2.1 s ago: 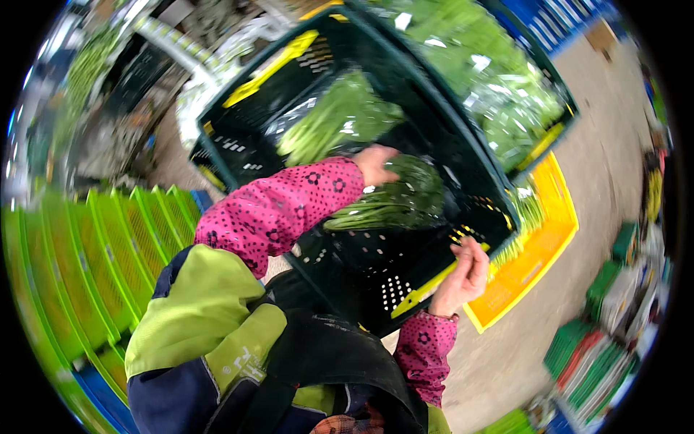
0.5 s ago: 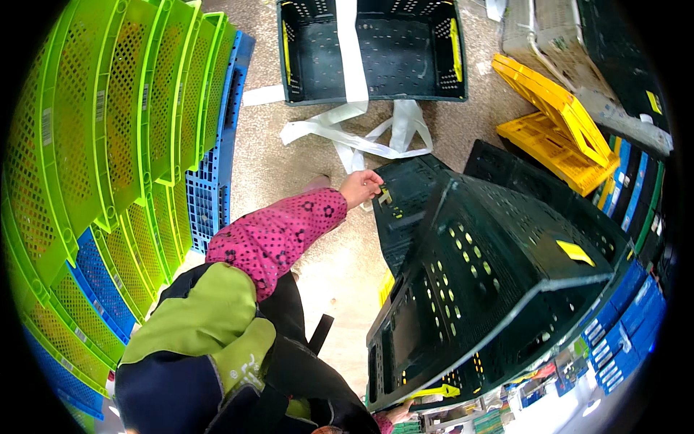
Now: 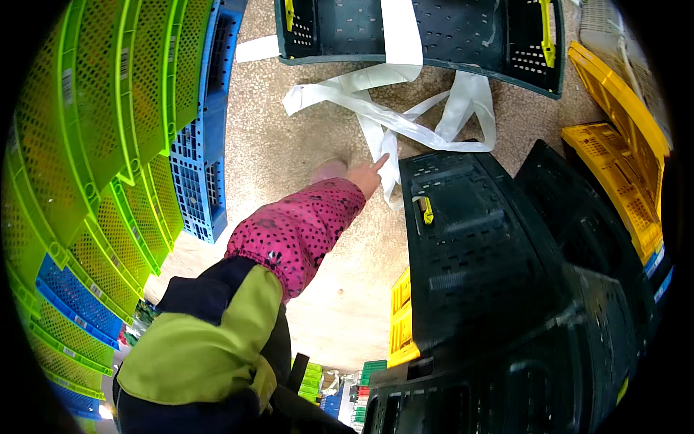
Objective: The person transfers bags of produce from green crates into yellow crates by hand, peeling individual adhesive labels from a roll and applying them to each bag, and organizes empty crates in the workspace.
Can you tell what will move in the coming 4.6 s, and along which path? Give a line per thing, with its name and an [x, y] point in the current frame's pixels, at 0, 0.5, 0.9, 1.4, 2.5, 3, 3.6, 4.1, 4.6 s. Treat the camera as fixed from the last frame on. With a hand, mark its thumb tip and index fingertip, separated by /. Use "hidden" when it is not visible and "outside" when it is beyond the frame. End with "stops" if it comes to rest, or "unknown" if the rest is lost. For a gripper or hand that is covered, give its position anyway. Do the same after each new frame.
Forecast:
long white strip of labels: [369, 103] [369, 140] [351, 181] [365, 86] [376, 371] outside outside [341, 390] [330, 419]
left hand: [371, 184]/[381, 169] [319, 282]/[318, 280] [315, 363]/[321, 362] [379, 128]/[382, 106] [338, 348]/[346, 342] outside [226, 419]/[232, 416] [249, 414]/[253, 410] outside
right hand: [427, 402]/[425, 403] [431, 386]/[430, 387] [429, 384]/[429, 380] [427, 384]/[425, 379] [426, 403]/[423, 394] outside/[369, 419] outside [359, 420]/[360, 415] [367, 414]/[372, 417]

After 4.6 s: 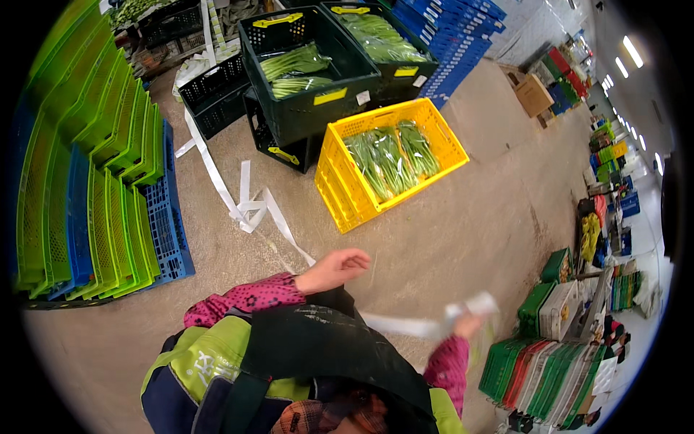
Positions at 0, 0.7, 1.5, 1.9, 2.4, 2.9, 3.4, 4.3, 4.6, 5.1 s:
long white strip of labels: [401, 325] [391, 266] [445, 239] [339, 202] [302, 187] [340, 187] [359, 197] [367, 197] [391, 205] [371, 193]
green and white adhesive label: hidden hidden hidden [337, 191] [340, 201] [375, 197] [375, 180] [370, 176] stops
green and white adhesive label: hidden hidden hidden hidden hidden hidden hidden [392, 214] [414, 179] [404, 172]
left hand: [362, 271]/[369, 261] [377, 283]/[389, 255] [391, 231]/[388, 215] [329, 167]/[331, 158] [332, 191]/[337, 184] [366, 193]/[368, 192] [369, 212]/[368, 209] [381, 209]/[377, 202] [382, 218]/[382, 213] [377, 209]/[370, 206]
right hand: [469, 315]/[483, 312] [439, 262]/[432, 244] [501, 261]/[513, 244] [391, 274]/[398, 247] [353, 198]/[352, 195] [385, 185]/[382, 183] [380, 172]/[378, 173] [398, 207]/[393, 203] [423, 172]/[420, 170] [406, 170]/[407, 155]

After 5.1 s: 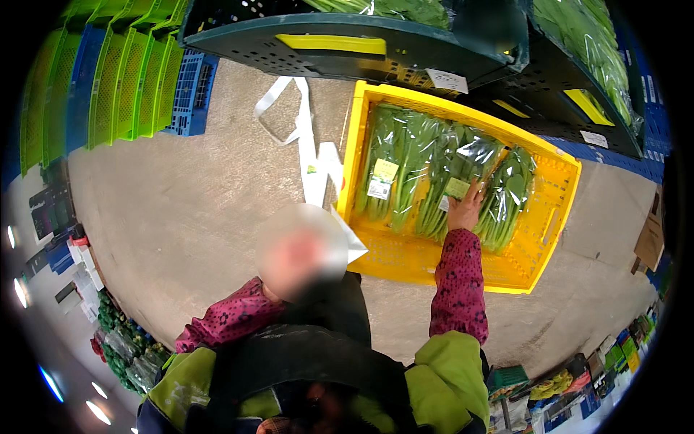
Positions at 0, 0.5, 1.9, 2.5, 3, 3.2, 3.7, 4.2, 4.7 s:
long white strip of labels: [336, 222] [296, 253] [321, 226] [106, 150] [115, 60] outside outside hidden outside
green and white adhesive label: hidden [317, 286] [507, 210] stops
green and white adhesive label: hidden hidden hidden [114, 169] hidden hidden outside outside outside
left hand: [315, 257]/[315, 241] [286, 274]/[283, 247] [312, 221]/[317, 219] [98, 151]/[99, 137] [104, 64]/[106, 61] [132, 2]/outside outside unknown
right hand: [454, 198]/[475, 182] [305, 305]/[306, 292] [418, 228]/[426, 204] [100, 171]/[105, 161] unknown

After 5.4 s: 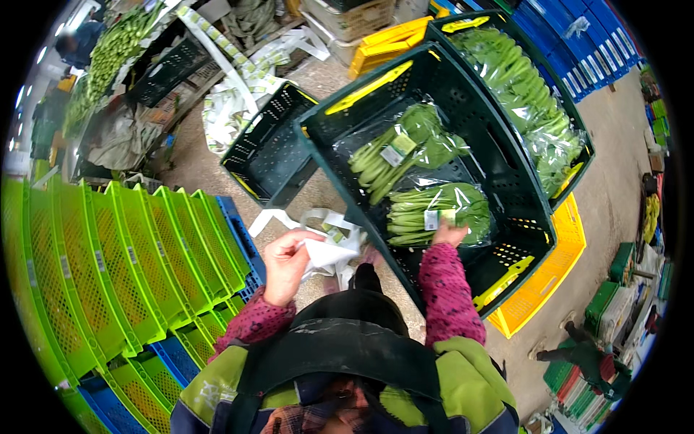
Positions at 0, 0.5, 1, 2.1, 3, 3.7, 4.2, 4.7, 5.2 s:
long white strip of labels: [329, 247] [274, 307] [277, 333] [348, 234] [348, 234] hidden hidden hidden hidden
clear bag of leafy greens: [436, 215] [436, 215] [436, 215] [435, 212] [599, 276] [544, 262] [581, 256] stops
clear bag of leafy greens: [406, 150] [406, 150] [406, 150] [406, 150] [385, 147] [466, 181] [540, 252] [535, 238] [520, 220]
green and white adhesive label: [398, 150] [398, 150] [398, 150] [398, 150] [370, 151] [468, 228] [536, 295] [537, 244] [520, 230]
green and white adhesive label: [439, 219] [403, 262] [403, 262] [427, 219] [546, 302] [520, 272] [518, 267] [517, 262] [516, 257]
left hand: [314, 245]/[318, 240] [259, 296]/[253, 279] [271, 316]/[275, 314] [336, 191]/[319, 164] [370, 140]/[367, 133] [431, 246]/[419, 198] [537, 281]/[533, 270] [538, 237]/[532, 234] [496, 298]/[494, 293]
right hand: [442, 216]/[466, 221] [295, 318]/[292, 308] [292, 336]/[293, 329] [453, 224]/[446, 232] [588, 314]/[590, 301] [528, 250]/[525, 243] [543, 263]/[524, 252] [554, 270]/[549, 268] [532, 252]/[530, 265]

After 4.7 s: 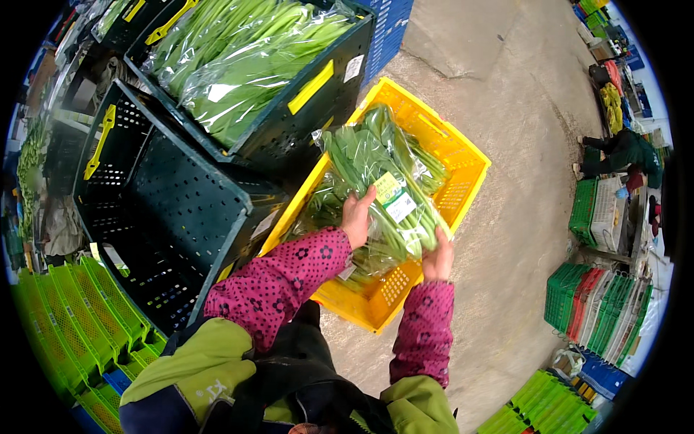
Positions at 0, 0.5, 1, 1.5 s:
clear bag of leafy greens: [385, 190] [393, 169] [397, 172] [401, 166]
green and white adhesive label: [395, 197] [399, 182] [405, 182] [405, 178]
left hand: [374, 189]/[372, 187] [336, 290]/[338, 281] [325, 304]/[331, 294] [326, 314]/[336, 302]
right hand: [440, 228]/[438, 224] [422, 206]/[432, 221] [436, 204]/[452, 199] [352, 153]/[356, 139]

